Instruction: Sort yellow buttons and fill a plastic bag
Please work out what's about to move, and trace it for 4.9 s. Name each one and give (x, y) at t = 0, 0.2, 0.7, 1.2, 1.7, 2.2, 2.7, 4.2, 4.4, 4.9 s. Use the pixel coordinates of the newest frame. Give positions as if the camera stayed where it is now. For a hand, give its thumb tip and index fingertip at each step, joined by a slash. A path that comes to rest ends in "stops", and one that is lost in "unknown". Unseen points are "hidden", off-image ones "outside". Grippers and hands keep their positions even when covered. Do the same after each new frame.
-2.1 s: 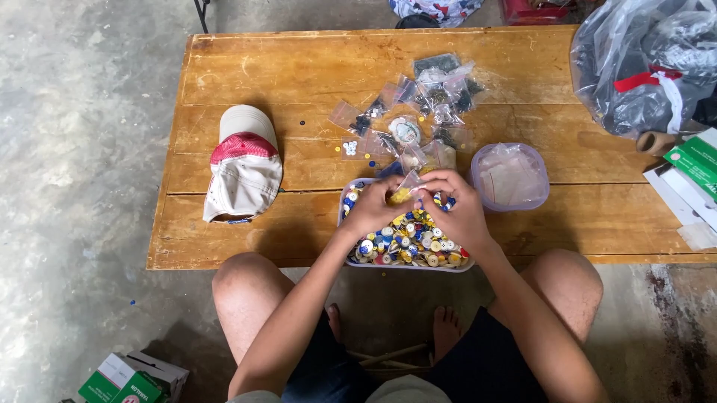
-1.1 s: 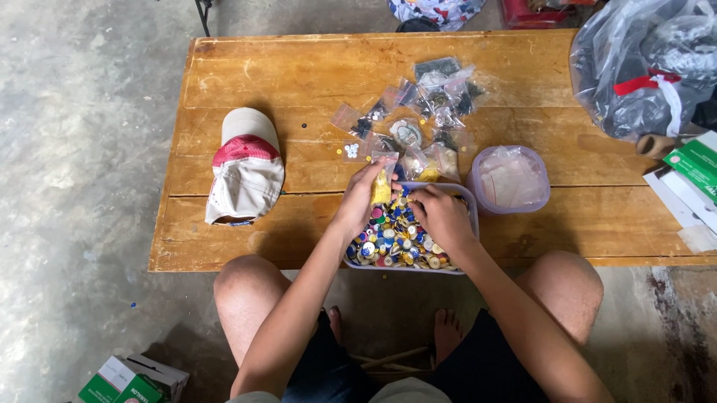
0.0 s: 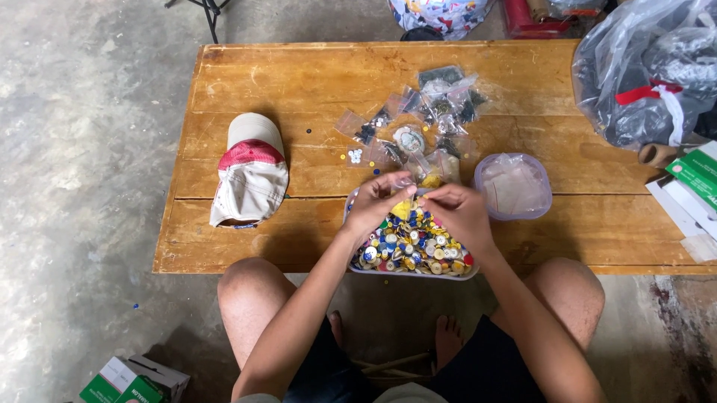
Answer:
small clear zip bag of yellow buttons: (402, 201) (404, 200) (402, 196) (407, 201) (408, 204) (408, 205) (408, 203) (380, 197) (383, 201) (393, 193)
left hand: (415, 186)/(409, 172) (415, 185)/(413, 170) (421, 192)/(418, 173) (424, 214)/(425, 184) (421, 214)/(419, 162) (422, 217)/(418, 165) (425, 215)/(413, 166) (383, 167)/(391, 179) (390, 168)/(394, 175) (407, 199)/(403, 191)
right hand: (419, 204)/(423, 197) (426, 197)/(430, 190) (431, 190)/(432, 188) (424, 196)/(427, 191) (419, 206)/(421, 197) (419, 205)/(418, 199) (423, 201)/(418, 197) (422, 221)/(422, 217) stops

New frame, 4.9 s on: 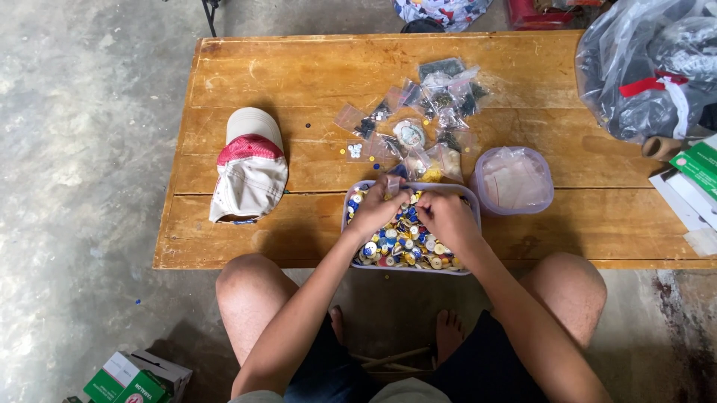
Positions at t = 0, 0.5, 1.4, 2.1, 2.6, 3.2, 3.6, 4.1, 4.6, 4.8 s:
small clear zip bag of yellow buttons: (393, 188) (399, 186) (404, 186) (381, 179) (384, 177) (401, 179) (395, 178) (399, 185) stops
left hand: (407, 193)/(403, 185) (420, 184)/(415, 168) (428, 192)/(414, 171) (386, 163)/(388, 165) (377, 158)/(382, 164) (422, 192)/(413, 183) (409, 189)/(408, 166) (420, 194)/(413, 170) (422, 195)/(413, 175) (418, 192)/(411, 180)
right hand: (420, 212)/(422, 210) (437, 181)/(435, 174) (432, 187)/(430, 178) (438, 216)/(441, 206) (428, 202)/(414, 193) (428, 196)/(417, 178) (425, 192)/(418, 175) (418, 197)/(415, 183) stops

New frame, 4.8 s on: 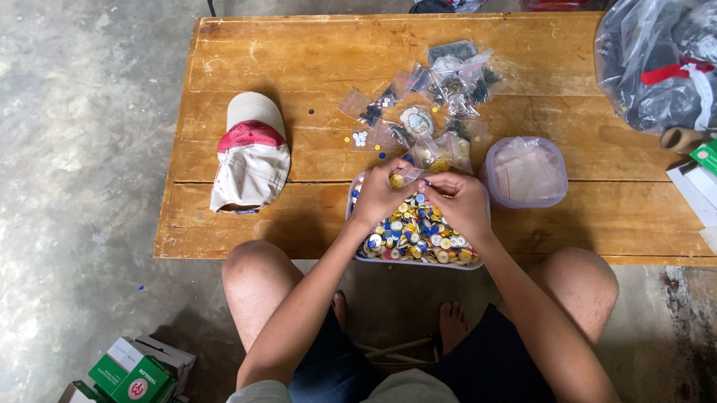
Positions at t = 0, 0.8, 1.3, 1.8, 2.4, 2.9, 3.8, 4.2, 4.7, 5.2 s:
small clear zip bag of yellow buttons: (403, 177) (401, 174) (410, 187) (415, 188) (402, 178) (387, 164) (397, 189) (390, 174) (404, 192) (400, 186)
small yellow button: hidden (422, 180) (439, 172) hidden hidden hidden hidden hidden hidden hidden
left hand: (424, 183)/(416, 171) (421, 176)/(415, 165) (429, 202)/(420, 181) (438, 198)/(421, 190) (426, 175)/(422, 175) (411, 161)/(397, 162) (409, 191)/(410, 193) (407, 170)/(411, 175) (423, 203)/(426, 187) (412, 199)/(422, 179)
right hand: (422, 190)/(424, 178) (423, 183)/(422, 175) (444, 185)/(431, 166) (431, 184)/(416, 175) (455, 168)/(457, 160) (428, 214)/(429, 206) (427, 202)/(423, 193) (420, 178)/(424, 192) (432, 182)/(429, 185) (429, 187)/(426, 184)

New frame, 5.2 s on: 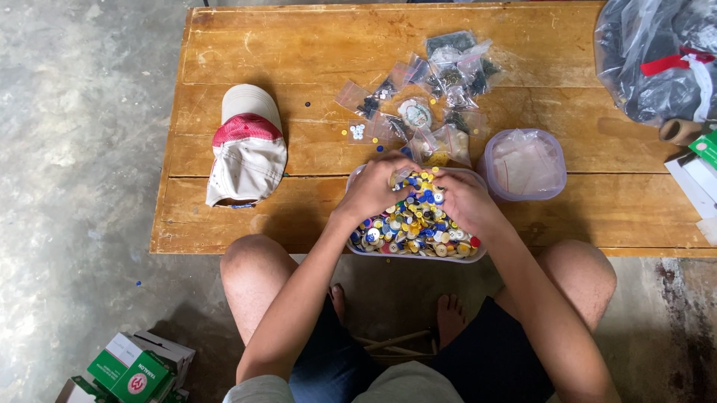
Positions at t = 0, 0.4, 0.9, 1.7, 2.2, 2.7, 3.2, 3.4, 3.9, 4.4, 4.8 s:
right hand: (428, 179)/(426, 175) (430, 177)/(427, 171) (429, 176)/(425, 172) (426, 180)/(420, 176) (428, 176)/(421, 172) (427, 179)/(421, 174) (425, 183)/(417, 182) (423, 181)/(415, 178) (421, 181)/(416, 178) (426, 185)/(421, 188) (426, 190)/(420, 201)

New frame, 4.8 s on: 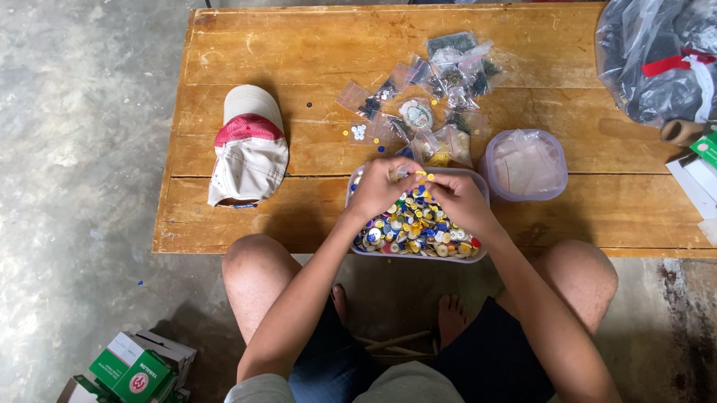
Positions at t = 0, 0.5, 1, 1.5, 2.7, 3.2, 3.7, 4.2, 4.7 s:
small yellow button: hidden hidden hidden hidden (418, 174) (416, 167) (409, 157) stops
left hand: (421, 179)/(427, 172) (418, 186)/(428, 180) (421, 185)/(428, 176) (419, 182)/(425, 174) (418, 181)/(421, 170) (417, 170)/(415, 159) (412, 161)/(411, 151) (406, 158)/(409, 151) (404, 158)/(407, 154)
right hand: (428, 190)/(422, 201) (429, 197)/(421, 192) (426, 193)/(416, 186) (430, 177)/(429, 159) (436, 190)/(428, 181) (426, 199)/(425, 198) (429, 202)/(431, 198) (429, 200)/(426, 195) (423, 210)/(420, 205)

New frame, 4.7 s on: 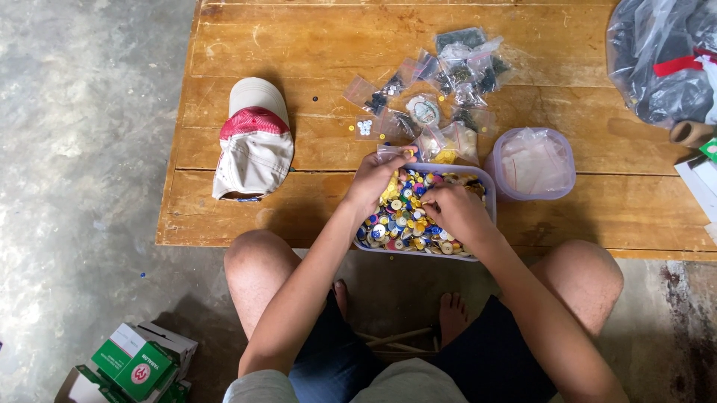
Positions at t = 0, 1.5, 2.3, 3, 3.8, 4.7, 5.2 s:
small clear zip bag of yellow buttons: (390, 175) (401, 175) (409, 191) stops
small yellow button: (409, 153) (422, 164) (432, 166) (434, 172) (434, 168) hidden hidden
left hand: (410, 155)/(413, 151) (424, 167)/(427, 157) (435, 172)/(435, 165) (431, 176)/(431, 169) (428, 171)/(430, 167) (427, 176)/(431, 173) (417, 143)/(435, 160)
right hand: (428, 208)/(425, 203) (438, 169)/(438, 160) (440, 171)/(440, 158) (441, 171)/(434, 161) (453, 163)/(451, 154) (430, 178)/(425, 171) (445, 168)/(444, 162)

